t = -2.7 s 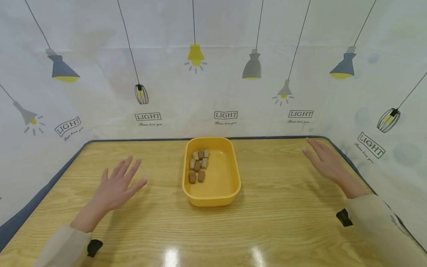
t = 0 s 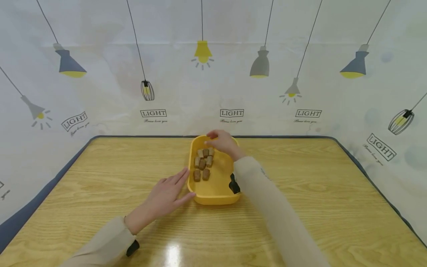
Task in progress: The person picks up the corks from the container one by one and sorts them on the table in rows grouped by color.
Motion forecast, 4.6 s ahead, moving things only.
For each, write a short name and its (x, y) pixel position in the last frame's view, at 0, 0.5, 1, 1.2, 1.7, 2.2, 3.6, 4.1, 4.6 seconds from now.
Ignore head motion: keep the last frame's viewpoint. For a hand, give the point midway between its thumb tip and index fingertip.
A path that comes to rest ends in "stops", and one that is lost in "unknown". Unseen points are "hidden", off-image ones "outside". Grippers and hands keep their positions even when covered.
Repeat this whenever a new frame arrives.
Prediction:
light beige cork: (211, 151) (211, 151) (211, 151) (211, 151) (211, 152) (211, 151) (227, 139) (243, 143) (255, 152)
right hand: (207, 139) (211, 147) (213, 149) (214, 149) (213, 150) (213, 150) (227, 139) (242, 142) (254, 150)

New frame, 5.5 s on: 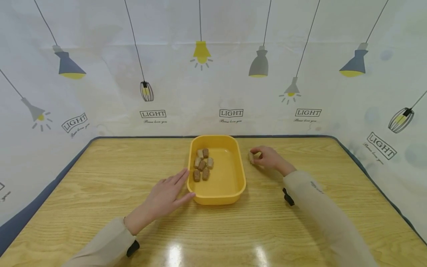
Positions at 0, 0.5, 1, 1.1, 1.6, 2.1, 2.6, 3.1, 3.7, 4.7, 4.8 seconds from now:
right hand: (250, 155) (250, 155) (252, 147) (251, 144) (237, 134) (223, 132) (208, 137) (204, 144) (209, 151) (210, 162) (210, 162)

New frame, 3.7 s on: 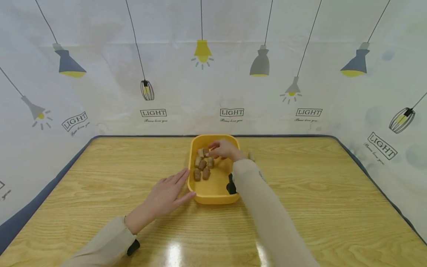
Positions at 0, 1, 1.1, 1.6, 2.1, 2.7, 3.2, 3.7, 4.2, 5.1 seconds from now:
light beige cork: (210, 162) (211, 163) (211, 162) (210, 156) (215, 144) (227, 144) (241, 144) (253, 147) (260, 151) (263, 156)
right hand: (209, 150) (210, 162) (211, 161) (211, 155) (215, 144) (226, 143) (239, 144) (251, 146) (258, 150) (262, 153)

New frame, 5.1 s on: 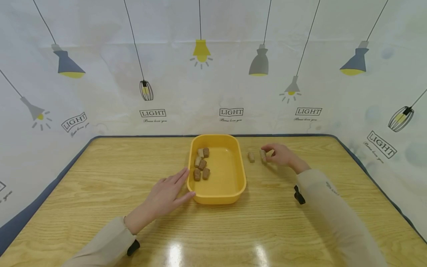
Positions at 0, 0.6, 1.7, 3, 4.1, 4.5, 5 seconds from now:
right hand: (261, 153) (261, 154) (247, 135) (203, 140) (203, 151) stops

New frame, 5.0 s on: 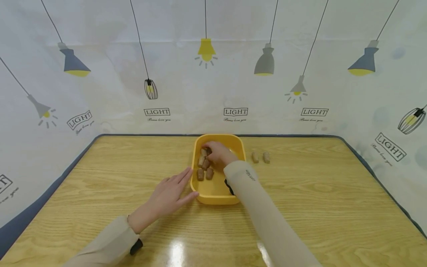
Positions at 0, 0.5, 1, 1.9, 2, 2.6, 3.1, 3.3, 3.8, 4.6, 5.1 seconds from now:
light beige cork: (204, 153) (204, 153) (208, 145) (216, 130) (219, 131) (228, 140) (243, 146) (250, 145) (269, 153) (278, 156) (277, 156)
right hand: (207, 151) (206, 151) (209, 145) (217, 130) (219, 131) (228, 141) (243, 145) (249, 145) (268, 152) (276, 154) (276, 154)

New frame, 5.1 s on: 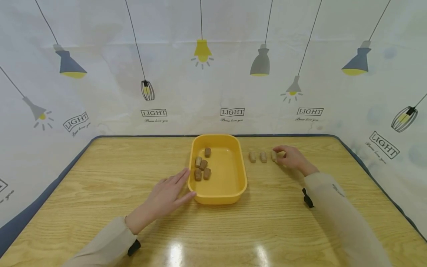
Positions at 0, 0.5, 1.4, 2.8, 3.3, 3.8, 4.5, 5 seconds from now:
light beige cork: (198, 161) (198, 161) (198, 161) (198, 161) (198, 161) (198, 161) (199, 158) (203, 149)
right hand: (273, 153) (273, 152) (245, 128) (200, 146) (200, 155) (198, 159) (200, 157) (205, 147)

